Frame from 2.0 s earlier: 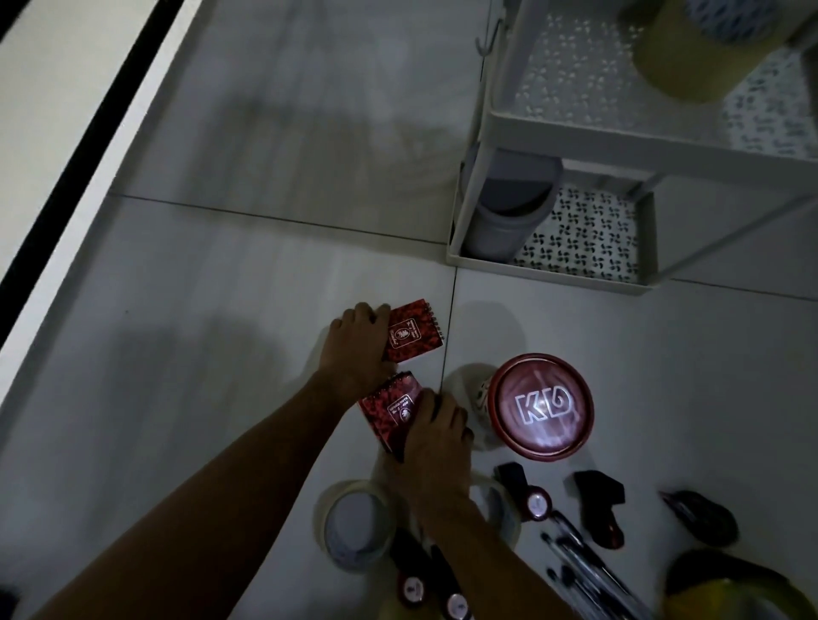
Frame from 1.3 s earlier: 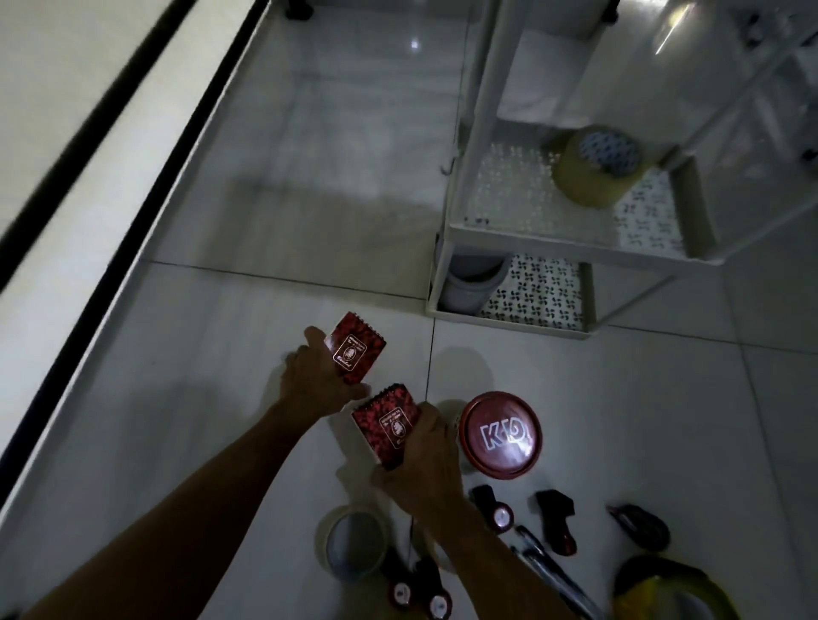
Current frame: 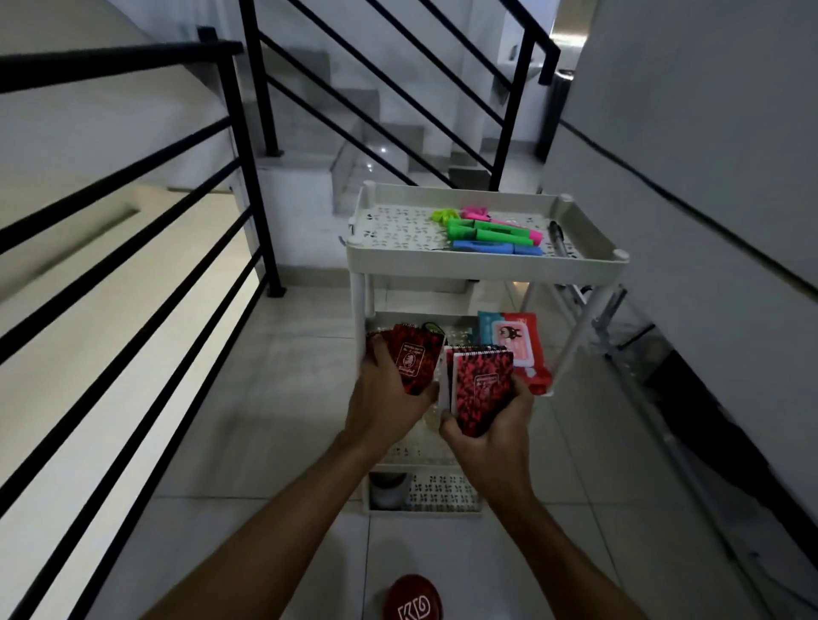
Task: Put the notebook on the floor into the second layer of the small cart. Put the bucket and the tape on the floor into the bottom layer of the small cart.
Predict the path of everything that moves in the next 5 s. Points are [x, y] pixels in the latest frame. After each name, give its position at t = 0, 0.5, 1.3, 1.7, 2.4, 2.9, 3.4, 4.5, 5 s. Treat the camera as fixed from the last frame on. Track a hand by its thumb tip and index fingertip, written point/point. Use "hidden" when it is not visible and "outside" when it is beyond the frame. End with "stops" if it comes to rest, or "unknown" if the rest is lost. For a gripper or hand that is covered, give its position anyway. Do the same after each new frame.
red spiral notebook: [412, 358] [396, 330] [382, 354] hidden hidden hidden hidden hidden hidden
stack of red spiral notebooks: [481, 387] [491, 395] [424, 358] [390, 339] [388, 355] [391, 365] [391, 365] hidden hidden
left hand: [440, 383]/[385, 333] [412, 349]/[382, 329] [376, 409]/[376, 390] [314, 412]/[301, 378] [328, 447]/[315, 411] [366, 608]/[349, 545] outside outside/[409, 584] outside/[410, 578]
right hand: [439, 418]/[502, 368] [454, 426]/[516, 369] [401, 382]/[439, 339] [366, 357]/[412, 325] [381, 376]/[403, 342] [431, 575]/[450, 522] outside outside outside

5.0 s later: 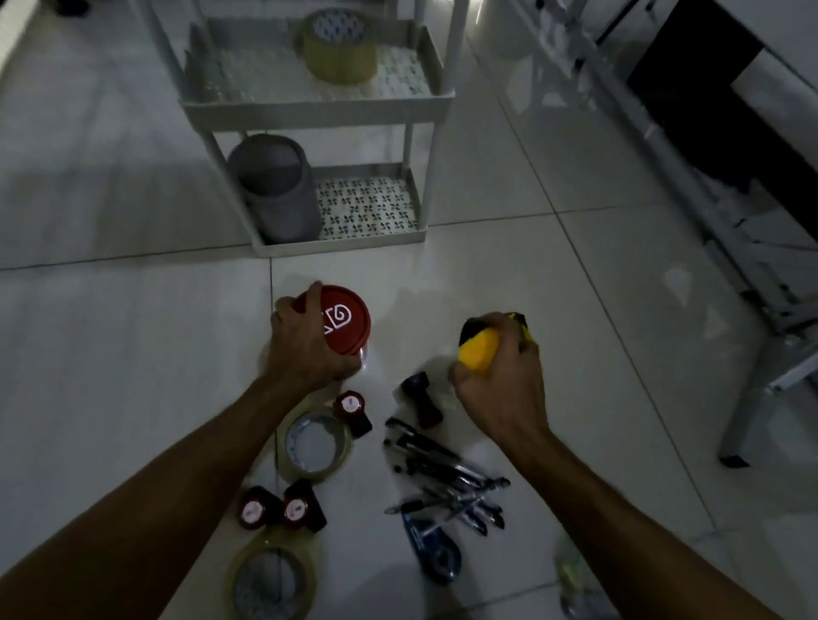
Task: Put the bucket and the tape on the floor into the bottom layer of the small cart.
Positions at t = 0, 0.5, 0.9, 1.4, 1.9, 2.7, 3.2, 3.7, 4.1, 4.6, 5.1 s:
small red KD bucket: [334, 322] [335, 257] [372, 188] [361, 180] [357, 184] [350, 190] stops
yellow and black tape roll: [492, 345] [412, 282] [418, 274] [414, 260] [417, 261] [408, 262] [400, 212] [398, 174] [398, 174] [400, 194] [400, 194]
left hand: [366, 361]/[317, 284] [361, 285]/[313, 209] [392, 214]/[356, 147] [382, 199]/[343, 145] [374, 200]/[343, 158] [321, 268]/[312, 230] [313, 264]/[305, 221] [316, 272]/[306, 227] [313, 262]/[311, 230] [307, 306]/[300, 276] [313, 414]/[306, 364]
right hand: [452, 367]/[481, 320] [393, 296]/[416, 246] [402, 287]/[427, 239] [397, 266]/[423, 225] [394, 268]/[426, 225] [404, 288]/[401, 225] [391, 197]/[403, 170] [373, 182]/[381, 153] [372, 206]/[383, 160] [375, 276]/[388, 235] [418, 375]/[431, 323]

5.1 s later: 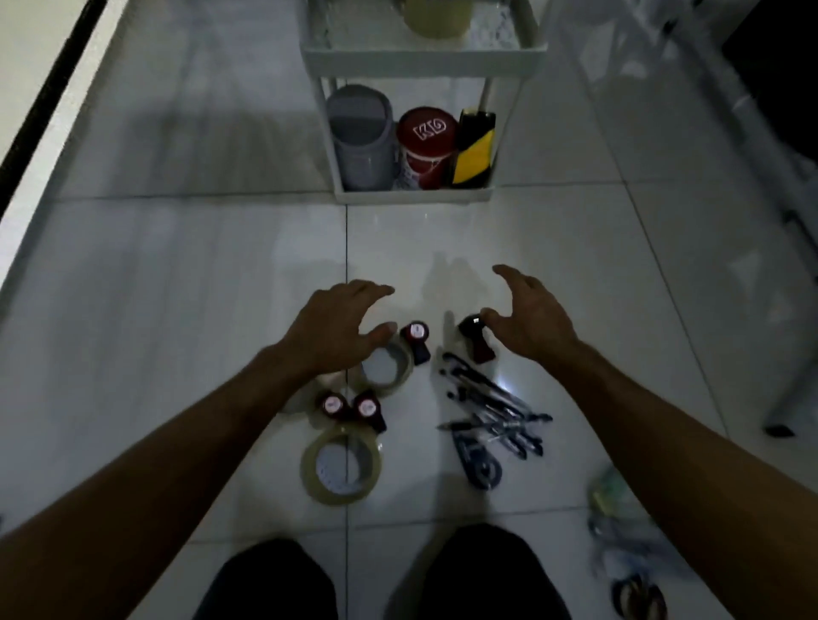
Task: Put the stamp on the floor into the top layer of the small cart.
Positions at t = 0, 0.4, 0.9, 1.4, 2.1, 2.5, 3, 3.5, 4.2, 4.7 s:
red and black stamp: [417, 340] [417, 340] [418, 331] [387, 265] hidden hidden hidden hidden hidden hidden
red and black stamp: [476, 337] [476, 337] [479, 330] [463, 254] hidden hidden hidden hidden hidden hidden
left hand: [395, 326]/[388, 288] [401, 350]/[398, 303] [428, 328]/[424, 309] [397, 258]/[405, 230] unknown
right hand: [483, 310]/[498, 266] [478, 346]/[485, 298] [470, 342]/[492, 329] [460, 255]/[470, 224] unknown

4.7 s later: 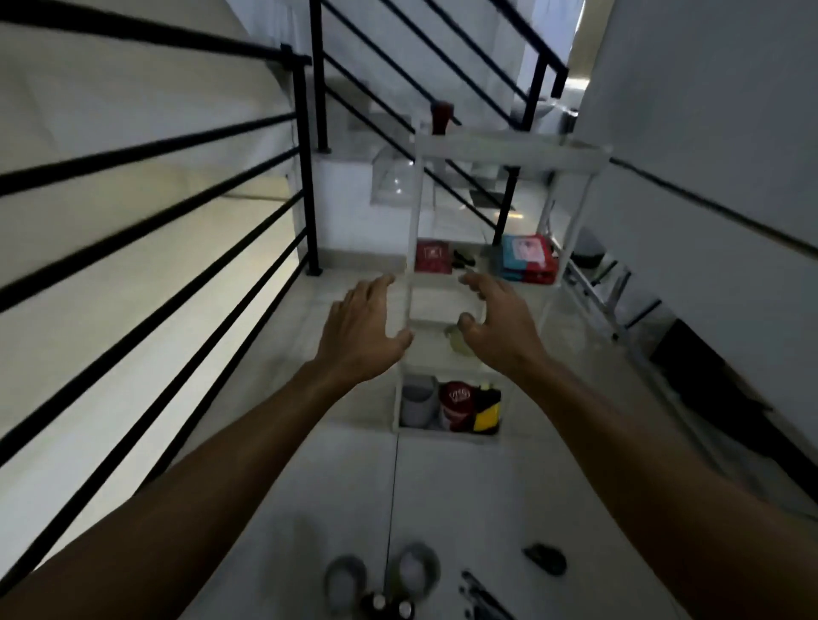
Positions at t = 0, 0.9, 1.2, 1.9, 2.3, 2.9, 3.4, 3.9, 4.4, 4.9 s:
red and black stamp: [376, 603] [377, 605] [384, 611] [391, 550] [388, 489] [407, 81] outside [428, 25] [439, 90] [438, 100]
red and black stamp: [404, 610] [403, 614] [403, 615] [439, 553] [472, 499] [534, 77] outside [492, 25] [458, 67] [440, 91]
left hand: [414, 330]/[390, 276] [364, 617]/[379, 578] [372, 619]/[390, 591] [384, 566]/[394, 526] [385, 496]/[389, 446] [406, 46]/[415, 37] outside [432, 20]/[430, 12] [443, 82]/[449, 84] [450, 86]/[440, 97]
right hand: [461, 315]/[465, 276] outside/[402, 590] [395, 616]/[391, 594] [435, 556]/[428, 526] [470, 499]/[458, 459] [531, 71]/[520, 68] outside [493, 27]/[486, 20] [461, 72]/[451, 65] [445, 97]/[430, 92]

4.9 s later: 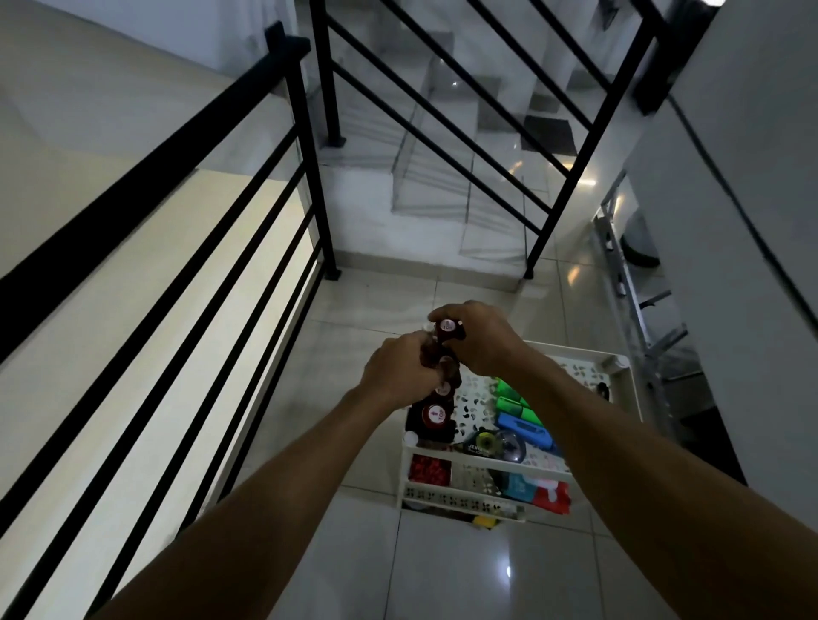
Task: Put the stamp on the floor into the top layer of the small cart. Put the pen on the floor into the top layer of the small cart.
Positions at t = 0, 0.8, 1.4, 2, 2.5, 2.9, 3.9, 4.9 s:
left hand: [454, 365]/[442, 357] [451, 363]/[437, 354] [415, 530]/[406, 437] outside outside outside outside outside
right hand: [452, 338]/[435, 315] [461, 382]/[447, 330] [487, 514]/[511, 420] outside outside outside outside outside

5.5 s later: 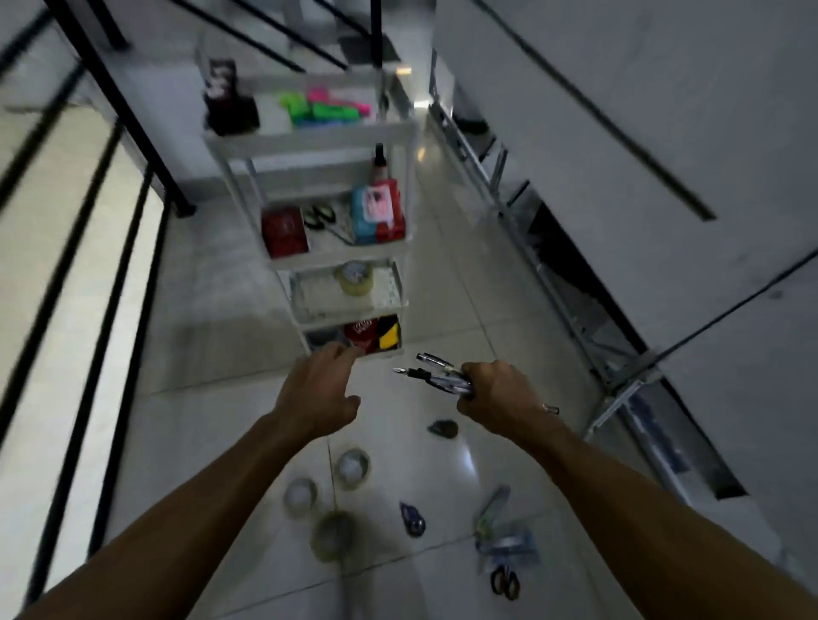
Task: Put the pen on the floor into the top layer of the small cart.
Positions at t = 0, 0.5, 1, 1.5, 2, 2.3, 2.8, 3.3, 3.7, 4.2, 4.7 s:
bunch of pens: [451, 380] [405, 71] outside outside [364, 17] outside [374, 4] [380, 5] [375, 44] [375, 57] [373, 79]
left hand: [361, 397]/[360, 347] [191, 137]/[203, 19] outside [272, 28]/outside outside outside outside outside [328, 1]/[330, 11] [334, 45]/[319, 26] [326, 48]/[313, 28]
right hand: [466, 399]/[466, 389] [451, 137]/[449, 127] outside outside [351, 45]/[357, 45] [352, 36]/[353, 18] [353, 17]/[357, 12] [354, 16]/[358, 17] [361, 65]/[364, 56] [364, 74]/[371, 75] [367, 103]/[375, 110]

